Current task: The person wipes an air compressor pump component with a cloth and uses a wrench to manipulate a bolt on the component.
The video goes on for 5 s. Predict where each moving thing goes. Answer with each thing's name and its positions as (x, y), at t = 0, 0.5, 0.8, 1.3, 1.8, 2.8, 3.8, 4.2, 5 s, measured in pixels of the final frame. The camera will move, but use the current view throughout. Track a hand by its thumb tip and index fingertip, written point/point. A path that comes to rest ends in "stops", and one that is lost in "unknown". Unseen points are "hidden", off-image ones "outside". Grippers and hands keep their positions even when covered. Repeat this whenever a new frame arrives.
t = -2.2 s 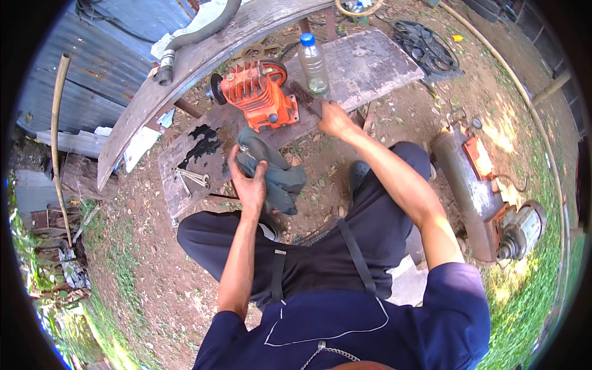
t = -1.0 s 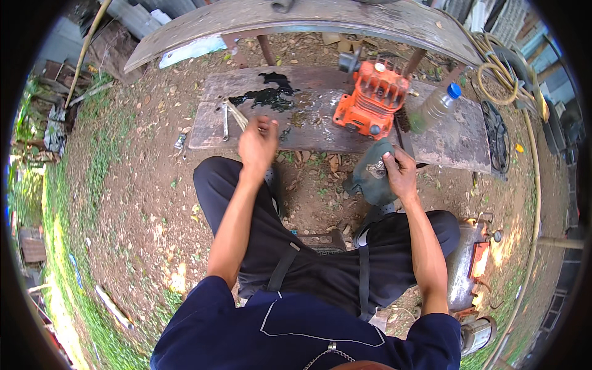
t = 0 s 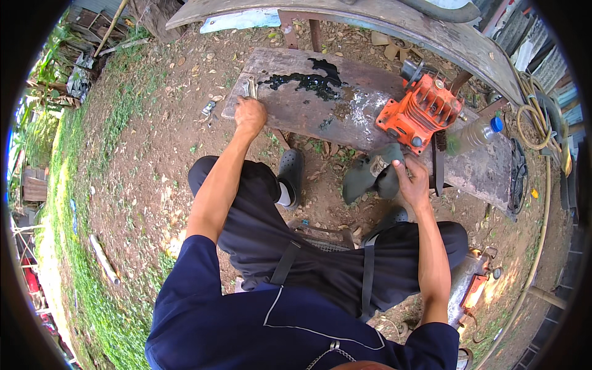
dark green cloth: (373, 174) (367, 174) (365, 175) (361, 173) (348, 176) (349, 180) (384, 177) (363, 178) (393, 185)
shiny open-ended wrench: (253, 92) (250, 95) (261, 107) (266, 120) (266, 120) (268, 124) (326, 159) (346, 201) (346, 180)
long dull steel wrench: (251, 91) (248, 93) (247, 93) (230, 98) (236, 102) (240, 109) stops
left hand: (259, 106)/(249, 105) (251, 110)/(242, 107) (251, 110)/(242, 111) (240, 108)/(237, 116) (236, 112)/(241, 120) (251, 130)/(267, 134) (315, 172)/(315, 186) (343, 202)/(332, 206) (325, 184)/(314, 199)
right hand: (395, 162)/(404, 168) (392, 160)/(398, 164) (390, 161)/(397, 167) (387, 160)/(397, 168) (374, 171)/(385, 176) (373, 173)/(385, 177) (427, 175)/(412, 161) (354, 178)/(360, 183) (436, 167)/(407, 163)

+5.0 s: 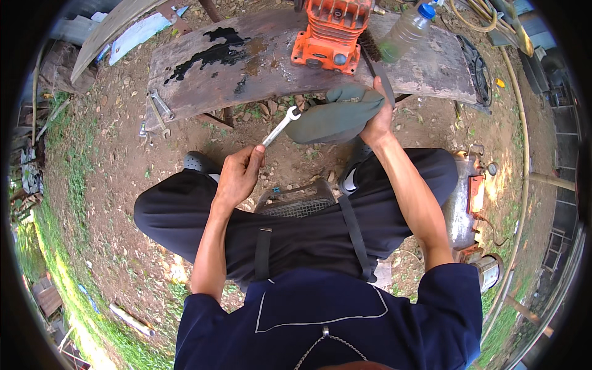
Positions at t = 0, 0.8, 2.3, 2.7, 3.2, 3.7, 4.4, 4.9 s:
dark green cloth: (338, 116) (368, 127) (345, 135) (360, 111) (317, 122) (311, 119) (330, 129) (311, 110)
shiny open-ended wrench: (277, 131) (332, 137) (309, 106) (292, 98) (259, 72) (300, 93) (369, 98) (336, 108)
left hand: (260, 145)/(258, 165) (317, 150)/(312, 167) (310, 123)/(314, 109) (305, 117)/(299, 111) (291, 96)/(281, 95) (323, 117)/(316, 113) (332, 121)/(329, 108) (308, 92)/(305, 78)
right hand: (378, 79)/(342, 87) (397, 83)/(390, 91) (412, 101)/(399, 72) (420, 96)/(418, 84) (359, 125)/(358, 117) (327, 96)/(321, 84) (377, 86)/(362, 86) (335, 111)/(330, 122)

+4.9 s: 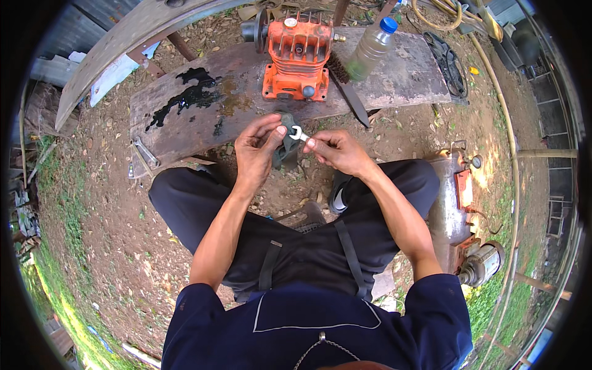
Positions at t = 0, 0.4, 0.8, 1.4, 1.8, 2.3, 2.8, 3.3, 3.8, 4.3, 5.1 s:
shiny open-ended wrench: (310, 141) (308, 140) (306, 139) (298, 139) (293, 135) (304, 148) (321, 144) (322, 140) (304, 149) (306, 140) (309, 135)
left hand: (281, 130)/(277, 116) (285, 133)/(282, 122) (283, 127)/(279, 116) (289, 138)/(291, 138) (282, 131)/(274, 131) (290, 139)/(283, 137) (255, 124)/(266, 119) (264, 133)/(278, 124) (289, 157)/(278, 128) (294, 154)/(273, 119) (286, 151)/(279, 120)
right hand: (309, 143)/(307, 154) (307, 144)/(310, 151) (305, 142)/(308, 146) (298, 144)/(302, 144) (295, 139)/(303, 143) (302, 147)/(307, 163) (319, 136)/(317, 156) (319, 132)/(305, 146) (307, 144)/(297, 163) (304, 144)/(310, 146) (290, 148)/(291, 130)

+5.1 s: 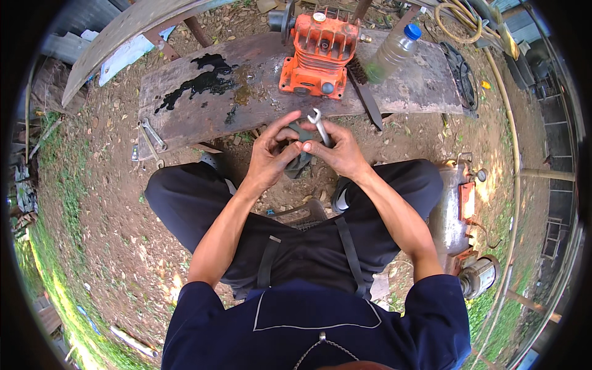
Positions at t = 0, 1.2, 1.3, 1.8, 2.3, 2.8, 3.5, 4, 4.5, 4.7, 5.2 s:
dark green cloth: (298, 153) (316, 142) (323, 140) (355, 143) (345, 148) (330, 161) (303, 145) (324, 149) (328, 135) (318, 131) (330, 128)
shiny open-ended wrench: (324, 132) (364, 135) (368, 134) (409, 135) (418, 139) (368, 151) (331, 151) hidden hidden hidden hidden
left hand: (300, 145)/(295, 114) (283, 121)/(297, 127) (289, 129)/(297, 126) (313, 155)/(307, 151) (290, 133)/(281, 155) (314, 155)/(320, 142) (295, 122)/(297, 128) (323, 148)/(325, 140) (334, 132)/(333, 122) (320, 120)/(318, 119) (329, 132)/(325, 126)
right hand: (304, 143)/(306, 126) (353, 122)/(347, 117) (361, 120)/(354, 117) (418, 118)/(409, 114) (431, 114)/(426, 115) (359, 136)/(350, 138) (333, 152)/(331, 146) (329, 152)/(329, 149) (335, 144)/(334, 132) (335, 150)/(339, 134) (332, 142)/(341, 120)

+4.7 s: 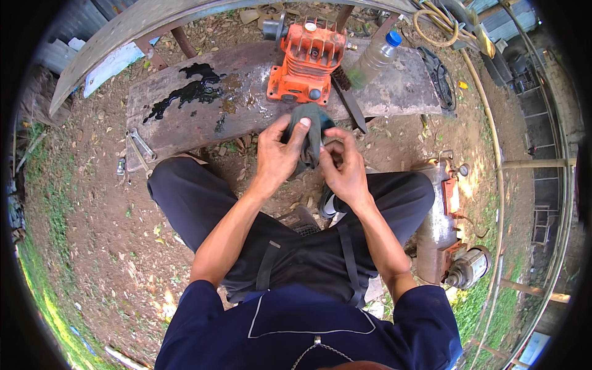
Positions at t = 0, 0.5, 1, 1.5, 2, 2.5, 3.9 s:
dark green cloth: (309, 134) (320, 131) (315, 142) (312, 137) (319, 138) (323, 157) (350, 148)
shiny open-ended wrench: hidden hidden hidden (337, 148) (339, 157) (340, 166) hidden
left hand: (310, 123)/(308, 124) (320, 135)/(315, 129) (312, 129)/(317, 126) (299, 122)/(301, 121) (311, 130)/(308, 116) (326, 139)/(331, 136) (287, 13)/(284, 19)
right hand: (325, 152)/(328, 137) (322, 144)/(329, 124) (328, 140)/(327, 155) (338, 149)/(339, 141) (336, 150)/(331, 137) (342, 150)/(341, 141) (375, 110)/(364, 102)

